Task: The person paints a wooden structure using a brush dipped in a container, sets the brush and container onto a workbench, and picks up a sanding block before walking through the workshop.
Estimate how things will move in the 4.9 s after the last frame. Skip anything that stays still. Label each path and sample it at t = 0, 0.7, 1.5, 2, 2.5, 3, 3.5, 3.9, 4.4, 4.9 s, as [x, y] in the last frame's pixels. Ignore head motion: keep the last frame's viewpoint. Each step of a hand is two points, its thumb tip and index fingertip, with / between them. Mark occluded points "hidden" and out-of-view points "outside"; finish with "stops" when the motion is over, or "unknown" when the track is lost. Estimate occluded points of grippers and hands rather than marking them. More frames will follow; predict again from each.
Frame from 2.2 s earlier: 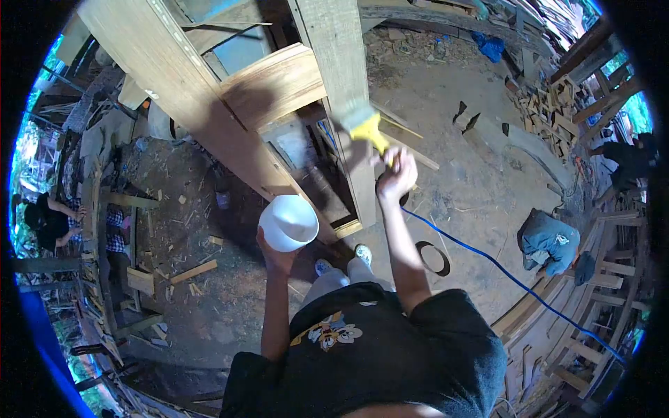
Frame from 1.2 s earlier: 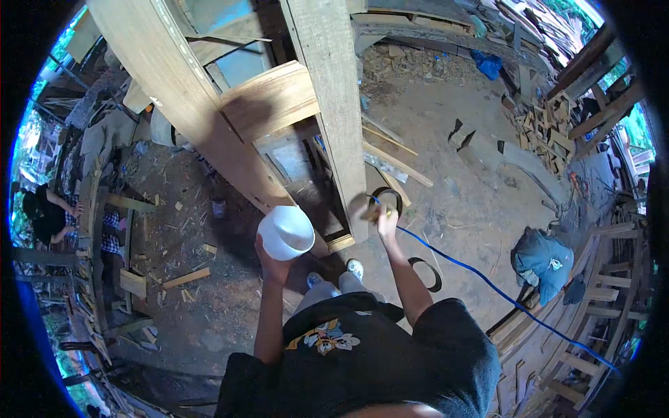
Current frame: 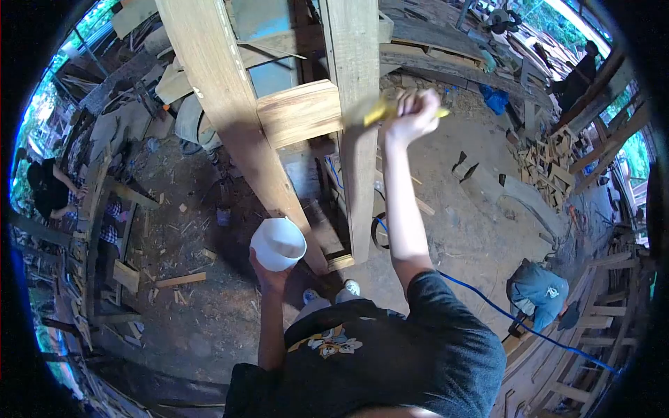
yellow-handled paintbrush: [387, 111] [381, 203] [348, 203] [386, 186] [384, 106] [371, 209] [365, 99] [371, 127] [379, 159] [400, 36]
white plastic container: [278, 243] [298, 228] [295, 242] [310, 238] [307, 239] [307, 242] [293, 249] [298, 233] stops
left hand: [249, 249]/[269, 235] [307, 239]/[289, 212] [262, 241]/[288, 224] [277, 233]/[304, 220] [274, 237]/[298, 225] [275, 240]/[299, 226] [266, 250]/[284, 233] [265, 233]/[289, 219] [261, 240]/[284, 226] [264, 237]/[287, 224]
right hand: [435, 97]/[418, 113] [428, 189]/[417, 209] [390, 199]/[380, 206] [405, 187]/[397, 198] [419, 102]/[412, 113] [370, 193]/[369, 204] [395, 113]/[381, 119] [405, 110]/[397, 126] [401, 139]/[395, 155] [444, 51]/[428, 58]

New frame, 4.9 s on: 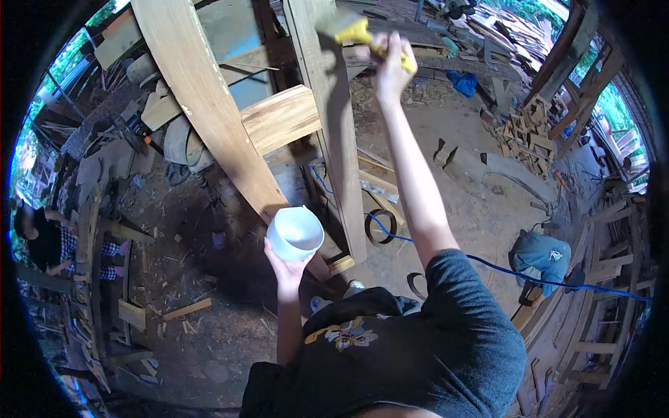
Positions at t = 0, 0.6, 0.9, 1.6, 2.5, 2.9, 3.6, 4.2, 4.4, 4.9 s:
yellow-handled paintbrush: [359, 33] [344, 196] [305, 234] outside hidden outside [330, 4] hidden [357, 26] outside
white plastic container: [295, 234] [285, 226] [293, 229] [276, 223] [260, 216] [277, 187] [244, 162] [238, 148] [233, 156] [245, 158]
left hand: [263, 239]/[283, 225] [252, 230]/[272, 211] [258, 230]/[282, 210] [241, 224]/[268, 209] [228, 217]/[252, 202] [244, 186]/[270, 171] [203, 175]/[227, 150] [218, 169]/[206, 156] [240, 171]/[206, 161] [265, 176]/[214, 158]
right hand: [398, 39]/[385, 48] [393, 170]/[386, 200] [330, 204]/[334, 229] [366, 4]/[355, 11] unknown

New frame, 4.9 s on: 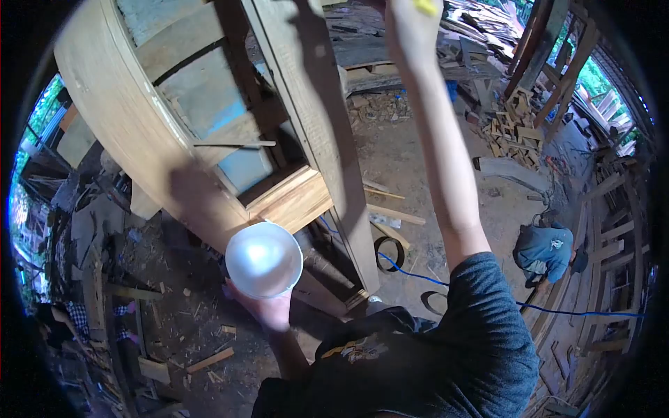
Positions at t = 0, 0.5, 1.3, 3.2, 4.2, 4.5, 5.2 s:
yellow-handled paintbrush: [416, 5] [378, 214] [368, 215] [374, 193] [236, 288] [346, 216] [362, 203]
white plastic container: [263, 260] [288, 280] [295, 299] [292, 299] [262, 325] [259, 344] [290, 332]
left hand: [287, 273]/[232, 269] [311, 296]/[260, 288] [317, 310]/[264, 306] [264, 318]/[273, 294] [237, 339]/[248, 315] [273, 360]/[241, 344] [262, 350]/[273, 324]
right hand: outside [394, 200]/[391, 215] [368, 197]/[369, 210] [371, 225]/[373, 227] [253, 306]/[256, 307] [360, 218]/[357, 226] [382, 208]/[373, 208]

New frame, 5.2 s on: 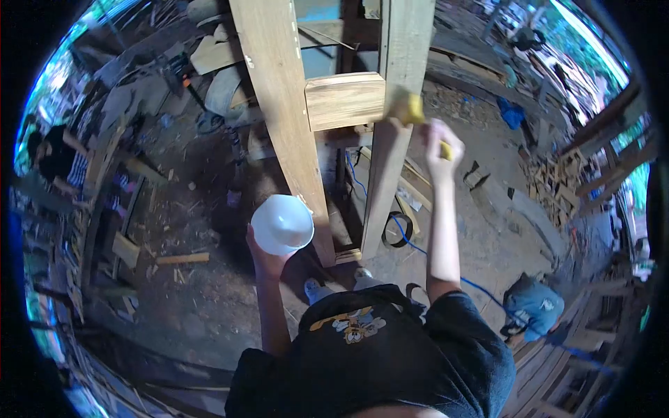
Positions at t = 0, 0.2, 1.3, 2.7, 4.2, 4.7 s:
yellow-handled paintbrush: [416, 113] [437, 175] [250, 322] outside outside outside
white plastic container: [282, 225] [327, 219] [236, 321] outside outside outside
left hand: [245, 228]/[270, 210] [288, 219]/[313, 206] [244, 327]/[231, 298] outside outside outside
right hand: [433, 124]/[424, 123] [477, 172]/[462, 187] [254, 311]/[255, 298] outside outside outside

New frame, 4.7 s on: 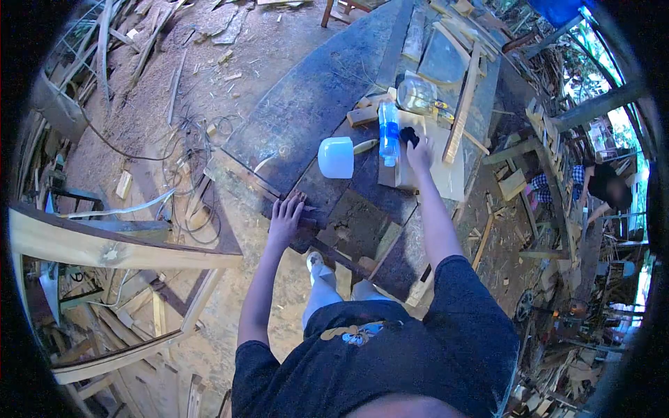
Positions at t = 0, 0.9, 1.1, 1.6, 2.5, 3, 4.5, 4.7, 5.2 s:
dark reddish sanding block: [303, 215] [304, 216] [307, 215] [307, 221] [377, 312] [493, 389] [552, 375] [546, 369] [528, 373]
left hand: [295, 219]/[300, 202] [297, 220]/[301, 202] [296, 219]/[301, 202] [299, 222]/[303, 203] [346, 295]/[349, 277] [485, 380]/[486, 368] [559, 363]/[556, 363] [557, 361]/[554, 360] [540, 381]/[539, 379]
right hand: [410, 142]/[420, 129] [406, 165]/[422, 149] [404, 170]/[419, 155] [392, 239]/[403, 222] outside outside [553, 374]/[552, 371] [543, 374]/[544, 370] [520, 378]/[519, 375]

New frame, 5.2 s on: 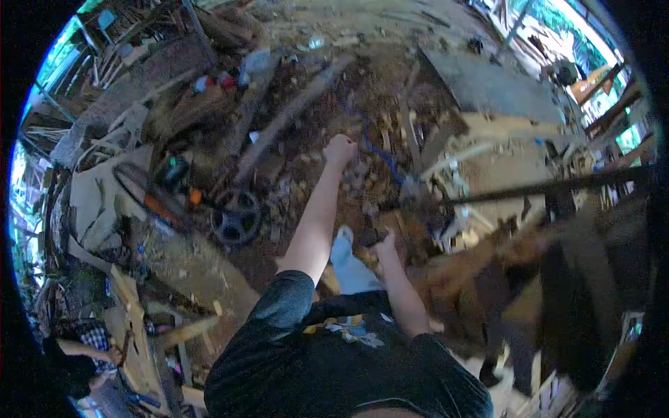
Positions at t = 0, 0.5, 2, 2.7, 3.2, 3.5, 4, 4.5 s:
dark reddish sanding block: [373, 236] [369, 53] [164, 43] [108, 80] [78, 114] [67, 121] [40, 150] [48, 151]
left hand: [357, 145]/[350, 149] [247, 51]/[244, 55] [140, 84]/[132, 85] [92, 126]/[83, 127] [61, 163]/[54, 170] [50, 173]/[45, 179] [33, 184]/[34, 187] [37, 196]/[36, 199]
right hand: [386, 221]/[378, 222] [359, 48]/[362, 54] [168, 44]/[166, 40] [110, 82]/[109, 77] [80, 113]/[81, 109] [69, 120]/[68, 118] [40, 155]/[39, 152] [49, 151]/[48, 148]

